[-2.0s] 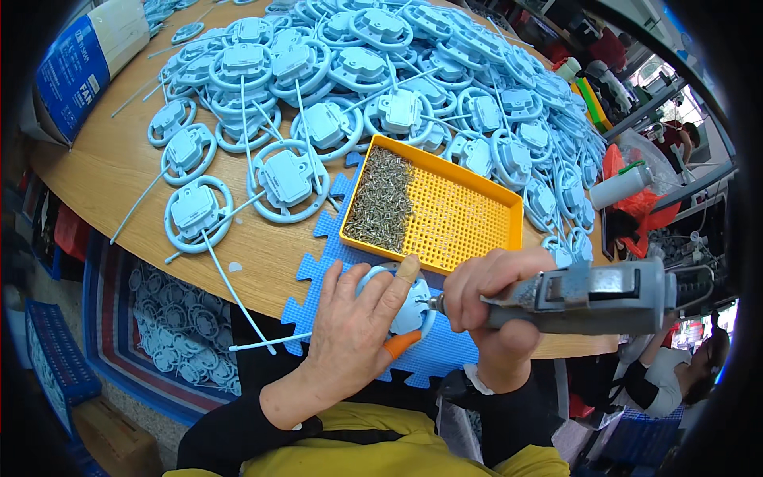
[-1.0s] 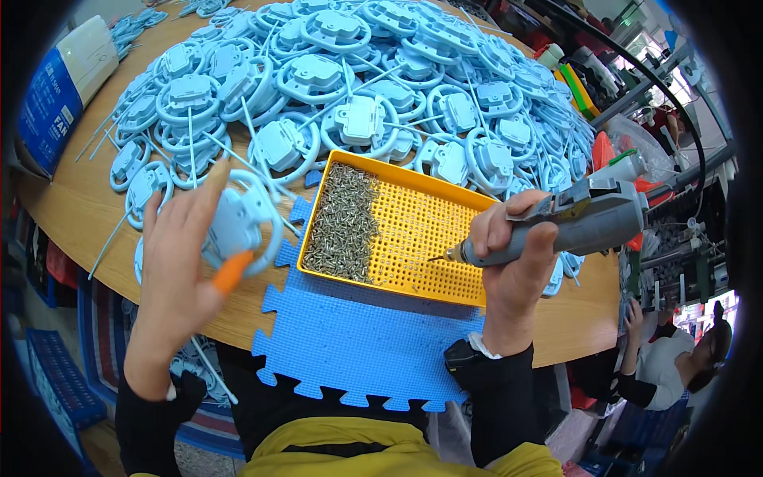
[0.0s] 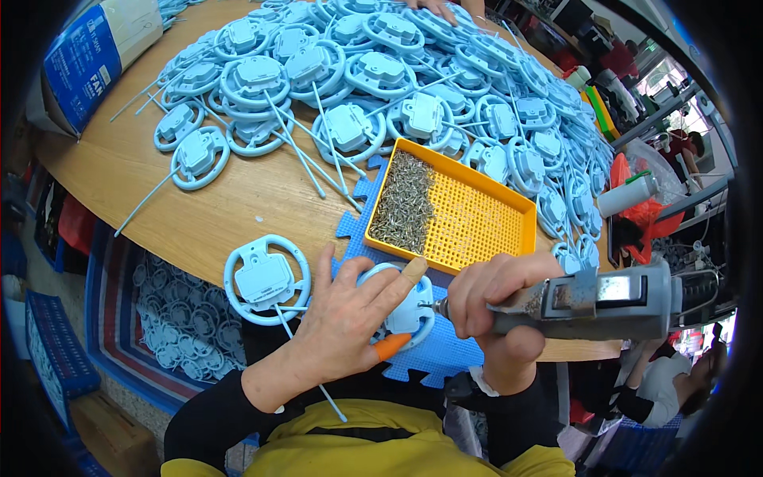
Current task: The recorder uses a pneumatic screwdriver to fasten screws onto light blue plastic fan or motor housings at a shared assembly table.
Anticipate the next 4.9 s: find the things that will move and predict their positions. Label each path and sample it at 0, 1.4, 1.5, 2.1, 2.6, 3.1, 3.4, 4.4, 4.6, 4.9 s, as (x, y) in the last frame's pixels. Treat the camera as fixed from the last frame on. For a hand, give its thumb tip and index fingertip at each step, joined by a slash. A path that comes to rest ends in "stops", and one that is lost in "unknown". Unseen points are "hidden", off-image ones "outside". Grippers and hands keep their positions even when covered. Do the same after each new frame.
grey pneumatic screwdriver: (578, 304) (600, 217) (600, 218) (594, 211) (601, 274) (582, 269) (592, 266) (631, 316) stops
light blue plastic housing: (266, 280) (287, 263) (324, 255) (371, 299) (411, 307) (413, 309) (413, 303) (416, 306) stops
left hand: (403, 337)/(419, 263) (294, 290)/(297, 223) (315, 289)/(345, 236) (350, 322)/(407, 277) (418, 336)/(444, 254) (418, 334)/(445, 259) (425, 334)/(441, 254) (440, 323)/(437, 307) (440, 327)/(432, 311) (437, 326)/(431, 308)
right hand: (523, 364)/(484, 301) (592, 224)/(564, 188) (586, 219)/(561, 186) (582, 212)/(558, 185) (601, 331)/(539, 238) (544, 320)/(488, 246) (606, 319)/(530, 242) (638, 387)/(592, 294) (633, 390)/(588, 297) (634, 387)/(573, 299)

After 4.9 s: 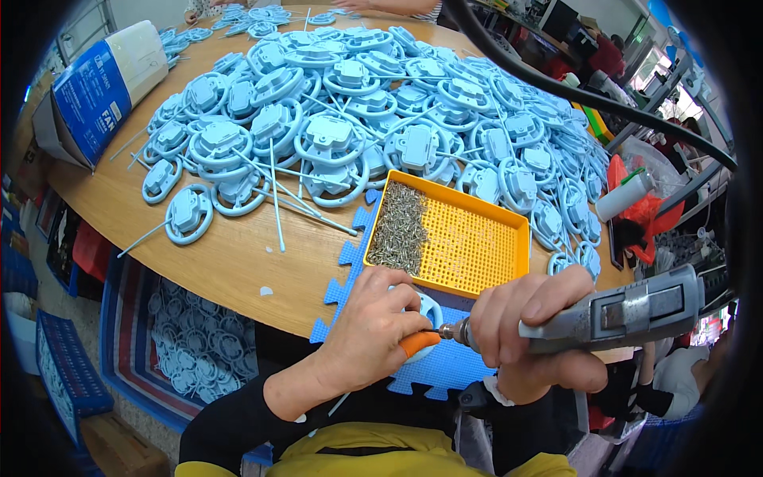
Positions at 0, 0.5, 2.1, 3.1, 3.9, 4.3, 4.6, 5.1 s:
grey pneumatic screwdriver: (590, 318) (555, 288) (580, 233) (605, 253) (549, 306) (543, 283) (508, 205) (591, 222)
light blue plastic housing: (188, 212) (188, 212) (365, 324) (407, 320) (405, 321) (403, 321) (394, 326) hidden
left hand: (429, 341)/(421, 324) (425, 344)/(417, 288) (365, 351)/(359, 283) (418, 347)/(406, 269) (422, 347)/(406, 269) (423, 344)/(413, 270) (410, 344)/(399, 271) (326, 166)/(325, 106)
right hand: (605, 386)/(535, 306) (550, 350)/(492, 263) (581, 251)/(541, 214) (617, 277)/(562, 222) (540, 362)/(497, 280) (514, 307)/(476, 280) (495, 201)/(455, 210) (584, 229)/(550, 200)

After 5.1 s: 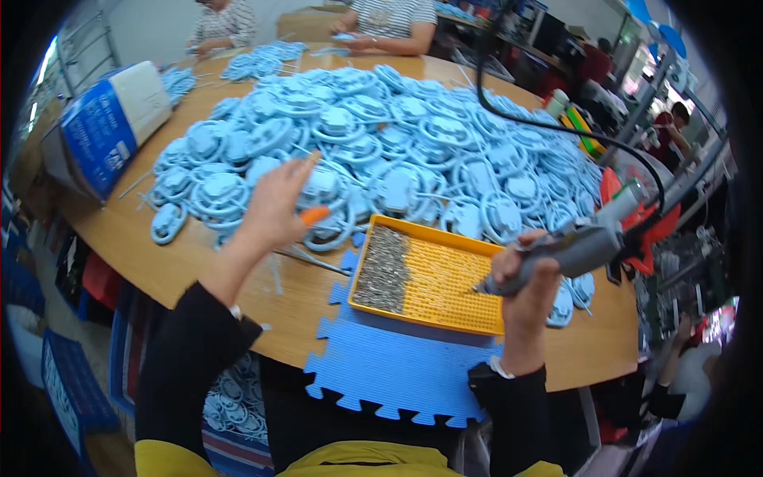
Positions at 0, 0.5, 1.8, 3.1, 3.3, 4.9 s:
grey pneumatic screwdriver: (560, 258) (549, 248) (468, 333) (582, 272) stops
light blue plastic housing: (317, 187) (329, 316) (384, 347) hidden hidden hidden
left hand: (321, 215)/(318, 161) (346, 325)/(333, 270) (408, 371)/(386, 319) (446, 214)/(461, 179) (429, 212)/(444, 184) (462, 233)/(464, 189)
right hand: (552, 266)/(524, 238) (544, 265)/(515, 238) (476, 387)/(443, 331) (552, 312)/(576, 271) (535, 300)/(557, 251) unknown

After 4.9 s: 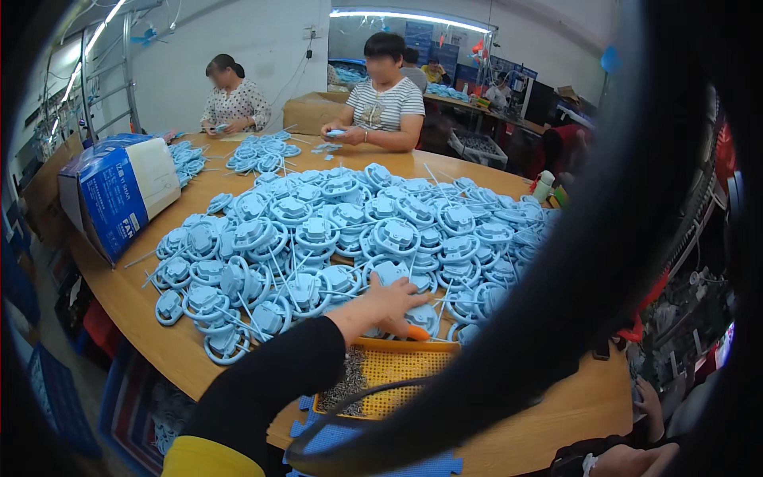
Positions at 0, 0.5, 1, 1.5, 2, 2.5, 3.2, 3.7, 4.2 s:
grey pneumatic screwdriver: (494, 391) (494, 391) (494, 391) (494, 391) (494, 391) (527, 402) (461, 360) (463, 341) (459, 349)
light blue plastic housing: hidden (374, 314) (311, 449) (330, 442) (335, 421) (335, 421) (335, 421) (328, 434) (318, 417)
left hand: (423, 339)/(429, 297) (376, 339)/(398, 280) (336, 470)/(307, 421) outside/(350, 465) (342, 445)/(345, 399) (304, 303)/(296, 265) outside/(430, 457) (352, 468)/(343, 423) outside/(416, 444)

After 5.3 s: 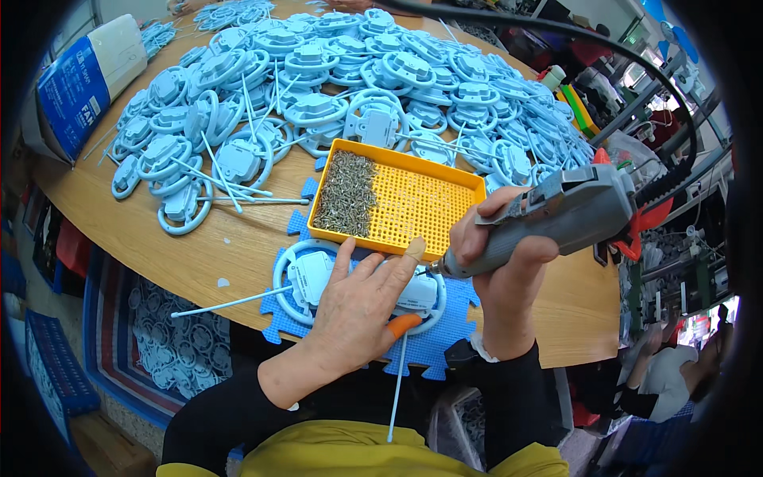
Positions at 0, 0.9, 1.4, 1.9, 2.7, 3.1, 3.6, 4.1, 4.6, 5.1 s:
grey pneumatic screwdriver: (542, 222) (543, 134) (495, 136) (342, 208) (471, 202) (568, 222) (521, 143) (496, 129) (511, 158) (178, 198)
light blue plastic housing: (312, 281) (312, 281) (354, 292) (361, 289) (222, 342) hidden hidden hidden hidden hidden
light blue plastic housing: hidden hidden hidden hidden hidden hidden (329, 307) (323, 308) (337, 298) (347, 292)
light blue plastic housing: (163, 157) (163, 157) (163, 157) (163, 157) (163, 157) (155, 168) (250, 207) stops
light blue plastic housing: hidden hidden hidden hidden hidden hidden (242, 289) (234, 249) stops
light blue plastic housing: (184, 205) (184, 205) (184, 205) (184, 205) (184, 205) (184, 205) (184, 205) (176, 222) (173, 234) (173, 234)
left hand: (416, 318)/(418, 240) (226, 403)/(215, 347) (362, 321)/(356, 243) (373, 316)/(354, 224) (229, 322)/(216, 246) (214, 176)/(224, 147) (287, 372)/(306, 362) (190, 290)/(225, 257) (354, 325)/(329, 253) (367, 314)/(341, 235)
right hand: (546, 259)/(481, 199) (556, 197)/(493, 162) (531, 198)/(485, 169) (545, 274)/(451, 201) (572, 246)/(493, 208) (594, 265)/(529, 220) (551, 204)/(494, 167) (527, 184)/(481, 171) (562, 194)/(501, 158) (499, 305)/(413, 221)

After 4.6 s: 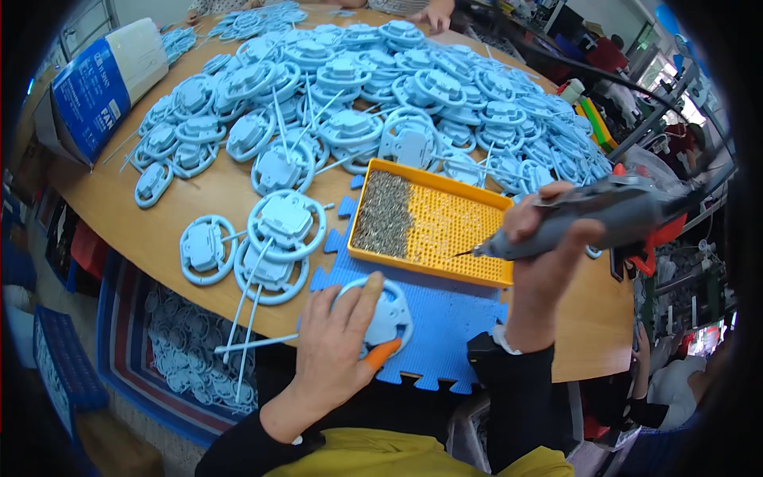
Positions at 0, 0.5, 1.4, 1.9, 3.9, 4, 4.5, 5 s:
grey pneumatic screwdriver: (578, 222) (520, 272) (577, 228) (558, 214) (559, 217) (556, 216) (547, 212) (542, 265)
light blue plastic housing: (286, 222) (286, 222) (291, 230) (367, 310) hidden hidden hidden hidden
light blue plastic housing: (271, 270) (271, 270) (271, 270) (271, 270) (271, 270) (271, 270) (266, 277) (378, 310)
left hand: (392, 342)/(376, 275) (405, 332)/(387, 258) (299, 249)/(284, 180) (384, 333)/(394, 267) (392, 298)/(422, 253) (390, 295)/(420, 248) (281, 310)/(256, 247) (392, 338)/(388, 258)
right hand: (599, 232)/(542, 191) (549, 335)/(468, 253) (568, 234)/(542, 203) (573, 225)/(526, 206) (583, 230)/(527, 203) (579, 229)/(524, 203) (552, 223)/(509, 202) (600, 325)/(500, 237)

